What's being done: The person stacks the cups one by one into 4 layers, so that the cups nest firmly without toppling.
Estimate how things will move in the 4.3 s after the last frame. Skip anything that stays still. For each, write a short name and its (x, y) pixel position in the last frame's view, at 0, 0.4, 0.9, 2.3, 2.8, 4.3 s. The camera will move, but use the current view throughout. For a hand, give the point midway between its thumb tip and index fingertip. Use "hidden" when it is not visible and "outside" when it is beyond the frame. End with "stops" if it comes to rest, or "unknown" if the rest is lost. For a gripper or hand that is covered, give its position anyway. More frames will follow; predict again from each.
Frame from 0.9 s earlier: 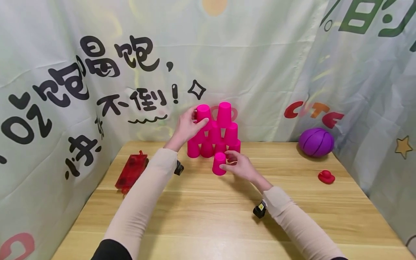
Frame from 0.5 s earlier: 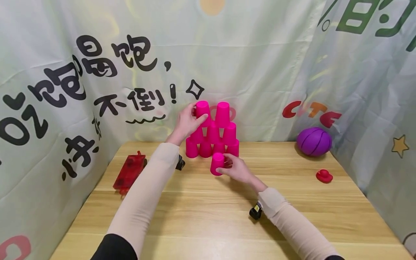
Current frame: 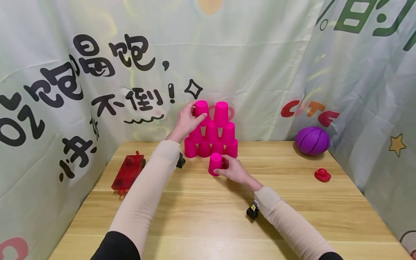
pink plastic cup: (215, 165) (216, 165) (215, 164) (217, 135) (218, 105) (213, 92)
left hand: (205, 109) (206, 109) (206, 109) (188, 139) stops
right hand: (220, 165) (220, 165) (220, 166) (220, 136) (219, 109) (215, 95)

